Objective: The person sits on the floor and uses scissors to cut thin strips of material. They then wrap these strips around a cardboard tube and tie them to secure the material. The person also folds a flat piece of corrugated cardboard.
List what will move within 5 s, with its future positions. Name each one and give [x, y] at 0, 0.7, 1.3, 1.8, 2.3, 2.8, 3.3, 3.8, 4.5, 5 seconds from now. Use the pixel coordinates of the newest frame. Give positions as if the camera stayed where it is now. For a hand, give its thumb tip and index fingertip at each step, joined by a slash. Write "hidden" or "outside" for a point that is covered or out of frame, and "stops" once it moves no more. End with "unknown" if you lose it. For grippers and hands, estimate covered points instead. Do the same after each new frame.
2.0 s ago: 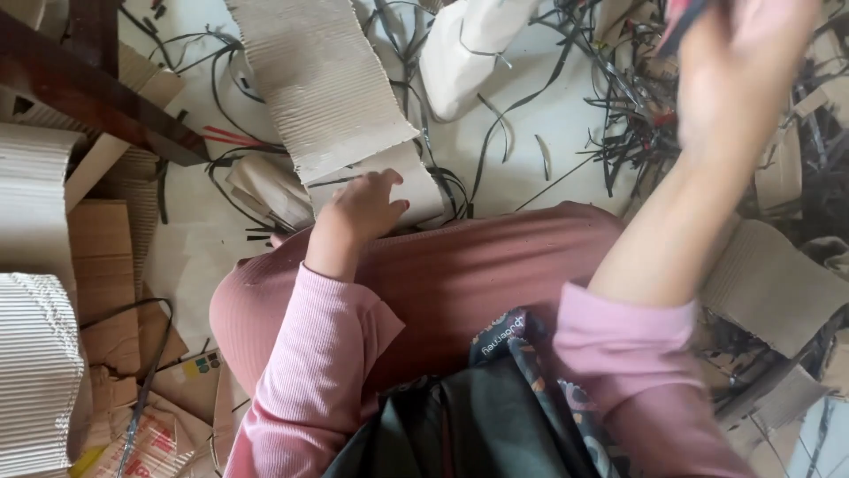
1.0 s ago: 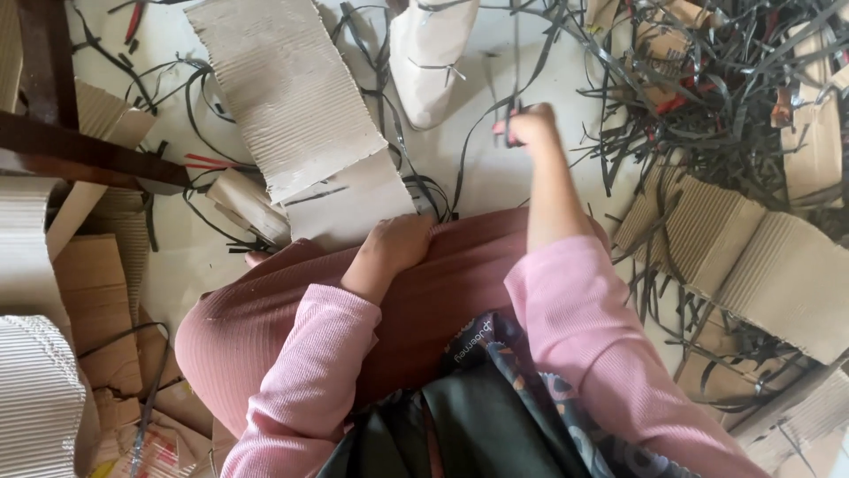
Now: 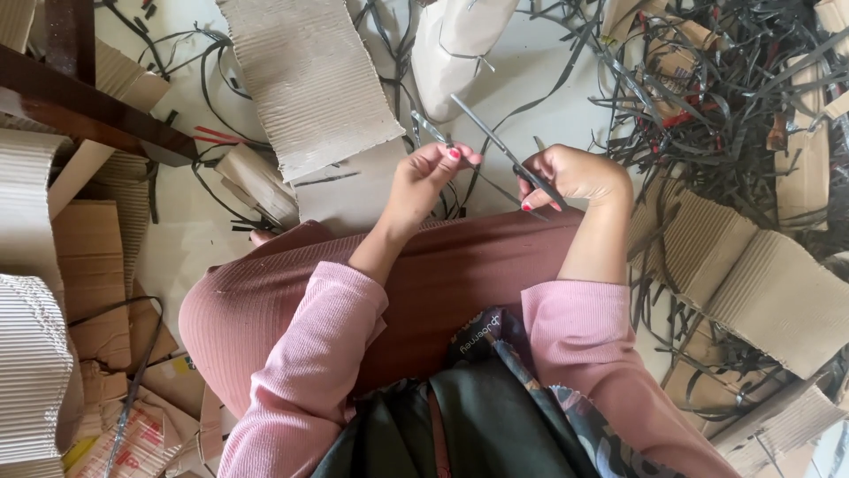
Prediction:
scissors with black and red handles: [511, 157] [482, 126] [577, 69] [567, 107] [557, 90] [525, 100] [507, 132] [509, 142] [494, 183] [442, 114]
long black plastic strip: [517, 110] [521, 107] [504, 129] [505, 102] [508, 127] [501, 136] [504, 85] stops
thin black plastic strip: hidden hidden hidden hidden hidden hidden hidden hidden [313, 150] [332, 121]
left hand: [463, 151]/[478, 154] [448, 225]/[449, 226] [457, 204]/[438, 186] [454, 192]/[449, 190] [452, 188]/[453, 179] [448, 188]/[450, 156] [396, 175]/[369, 162] [245, 163]/[222, 169] [298, 113]/[293, 82] [391, 124]/[377, 80]
right hand: [522, 215]/[524, 197] [473, 161]/[487, 156] [538, 87]/[543, 90] [551, 139]/[556, 137] [522, 112]/[531, 111] [504, 122]/[515, 128] [501, 163]/[513, 163] [506, 178]/[524, 181] [517, 211]/[519, 214] [417, 166]/[435, 162]

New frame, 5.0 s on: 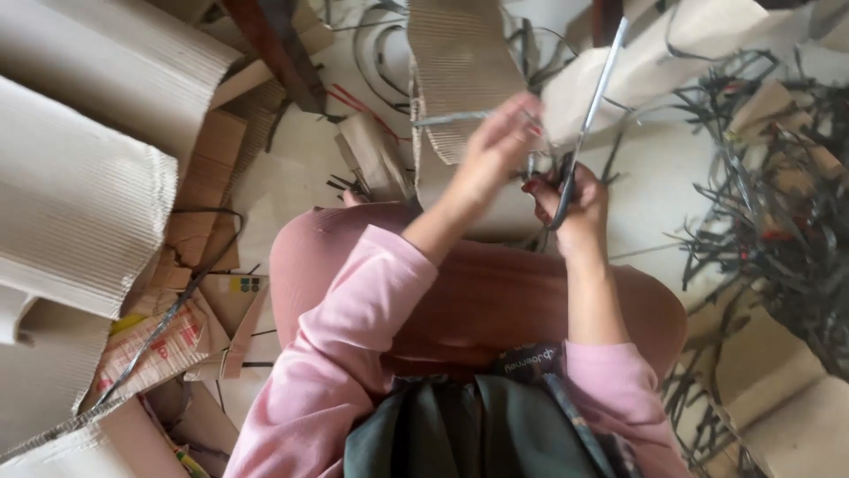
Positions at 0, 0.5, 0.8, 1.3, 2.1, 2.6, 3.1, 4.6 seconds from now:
scissors with black and red handles: [578, 146] [713, 167] [674, 152] [600, 159] [628, 147] [532, 191] [547, 171] [537, 178]
thin black plastic strip: [478, 117] [563, 143] [535, 120] [504, 99] [477, 134] [419, 109] [433, 78] [517, 92]
left hand: [533, 138]/[530, 96] [522, 158]/[523, 155] [534, 148]/[536, 152] [532, 126]/[545, 127] [571, 155]/[545, 147] [484, 93]/[457, 109] [496, 117]/[477, 117] [525, 132]/[539, 134]
right hand: [533, 184]/[552, 187] [663, 169]/[654, 179] [618, 178]/[627, 176] [522, 193]/[543, 189] [565, 170]/[585, 172] [559, 226]/[520, 237] [572, 196]/[528, 221] [583, 220]/[540, 235]

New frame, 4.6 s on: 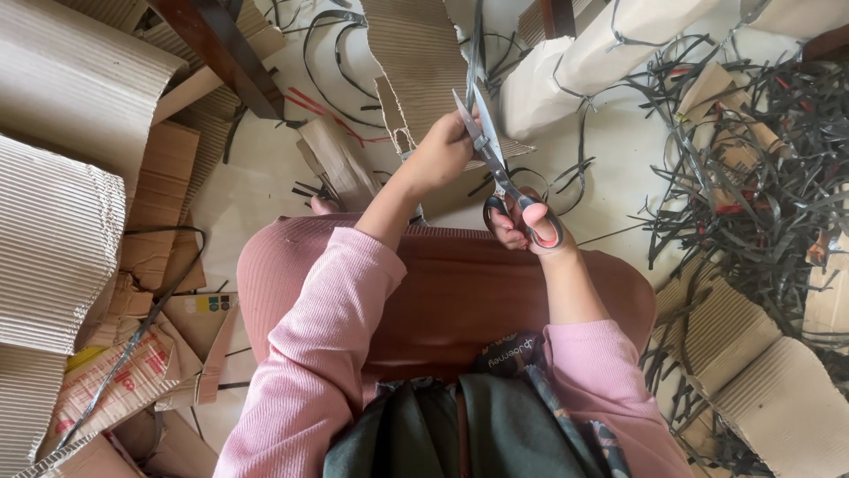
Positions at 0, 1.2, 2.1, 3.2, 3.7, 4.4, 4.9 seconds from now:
scissors with black and red handles: [499, 170] [504, 136] stops
thin black plastic strip: [474, 86] [477, 129] [524, 146] [527, 163] [522, 166] [523, 168] [521, 174]
left hand: [485, 126]/[498, 127] [478, 122]/[496, 125] [519, 159]/[524, 179] [519, 164]/[528, 153] stops
right hand: [547, 208]/[508, 226] [503, 161]/[486, 167] [539, 162]/[529, 150] [531, 159]/[533, 154] stops

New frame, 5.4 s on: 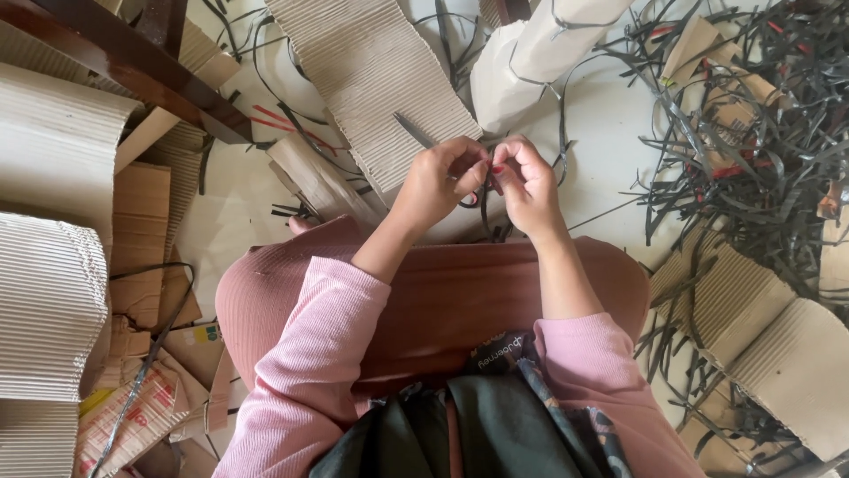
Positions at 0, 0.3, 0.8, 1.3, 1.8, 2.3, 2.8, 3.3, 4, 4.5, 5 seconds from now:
scissors with black and red handles: [431, 145] [431, 145] [431, 145] [431, 145] [431, 145] [436, 170] [453, 159] [404, 188] [421, 198] stops
long corrugated cardboard sheet: [382, 93] [382, 93] [382, 93] [382, 93] [382, 93] [382, 93] [388, 85] [325, 61] [327, 72] stops
thin black plastic strip: [487, 179] [499, 189] [506, 147] [489, 174] [525, 154] [508, 154] [464, 162] [446, 159] [461, 149] [467, 150] [484, 180]
thin black plastic strip: hidden [461, 140] [466, 156] [444, 134] [394, 111] [410, 76] [409, 114] [369, 83] [340, 124] [353, 36] [296, 110]
left hand: [489, 168]/[488, 161] [449, 123]/[460, 129] [466, 169]/[458, 146] [428, 112]/[439, 124] [385, 93]/[397, 106] [381, 117]/[393, 114] [380, 166]/[370, 154] [347, 116]/[356, 112] [394, 163]/[399, 159] [333, 110]/[341, 95] [457, 193]/[447, 140]
right hand: [493, 160]/[494, 166] [528, 150]/[528, 155] [531, 144]/[526, 148] [467, 187]/[482, 183] [509, 143]/[501, 166] [440, 198]/[468, 176] [440, 191]/[471, 183] [412, 209]/[425, 185] [442, 197]/[472, 170] [453, 188]/[475, 155] [443, 185]/[446, 167]

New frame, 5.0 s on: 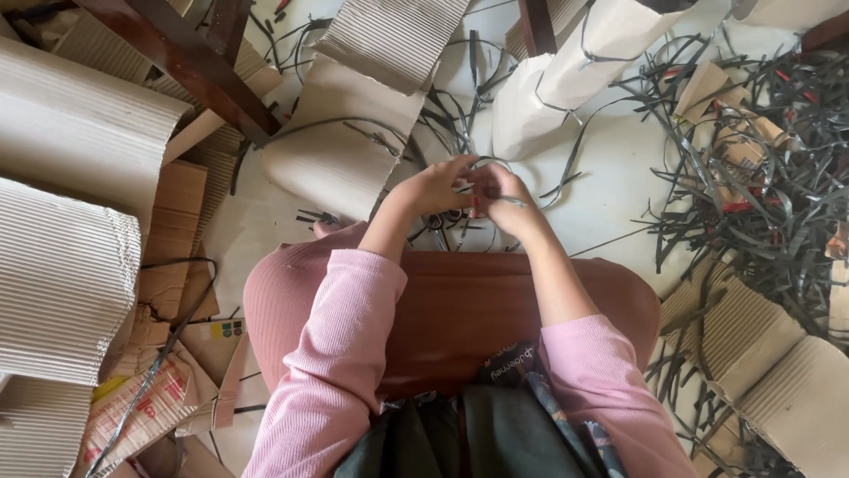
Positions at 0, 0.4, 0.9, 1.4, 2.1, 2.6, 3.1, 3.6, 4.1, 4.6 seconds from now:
thin black plastic strip: [504, 197] [515, 169] [505, 181] [635, 157] [655, 145] [605, 130] [573, 144] [607, 125] [597, 124] [574, 111]
left hand: [478, 207]/[471, 157] [466, 179]/[477, 183] [489, 174]/[487, 179] [536, 157]/[511, 97] [520, 160]/[500, 125] [459, 170]/[452, 142] [466, 103]/[451, 77] [449, 103]/[439, 82] [455, 144]/[462, 122] [461, 134]/[460, 110]
right hand: [464, 199]/[467, 182] [554, 153]/[557, 146] [524, 182]/[521, 177] [646, 168]/[642, 166] [660, 154]/[651, 163] [615, 137]/[611, 147] [572, 119]/[570, 122] [613, 125]/[605, 133] [597, 145]/[598, 142] [582, 130]/[582, 126]

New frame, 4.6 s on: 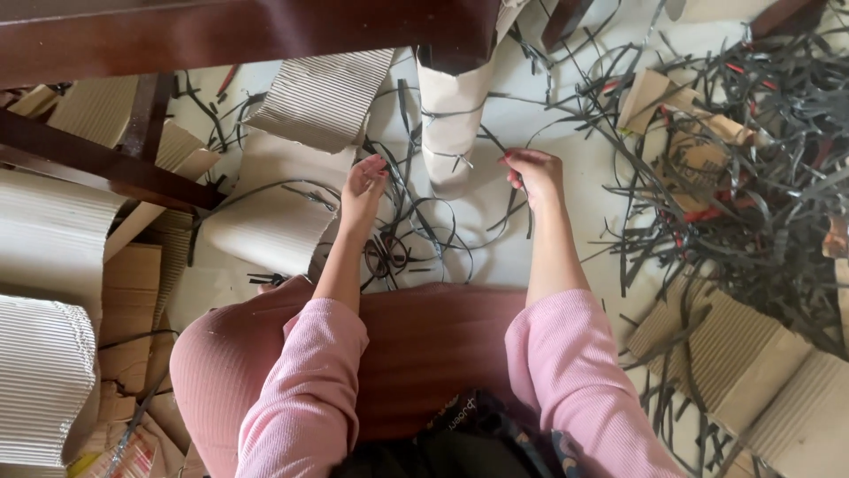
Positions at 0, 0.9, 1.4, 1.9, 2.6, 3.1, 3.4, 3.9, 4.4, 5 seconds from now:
thin black plastic strip: [494, 139] [498, 129] [504, 123] [480, 158] [419, 135] [424, 156] [436, 188] [438, 180] [434, 188] [437, 188]
left hand: [380, 179]/[378, 156] [400, 159]/[389, 129] [385, 156]/[379, 137] [402, 139]/[392, 115] [392, 131]/[396, 117] [404, 189]/[397, 173] [430, 193]/[426, 186] [440, 185]/[435, 182] [437, 190]/[437, 183] [441, 192]/[440, 185]
right hand: [505, 157]/[506, 152] [515, 139]/[512, 132] [510, 140]/[509, 137] [487, 157]/[483, 155] [480, 150]/[478, 155] [474, 185]/[475, 183] [452, 197]/[451, 195] [442, 188]/[446, 191] [431, 206]/[435, 207] [452, 205]/[444, 207]

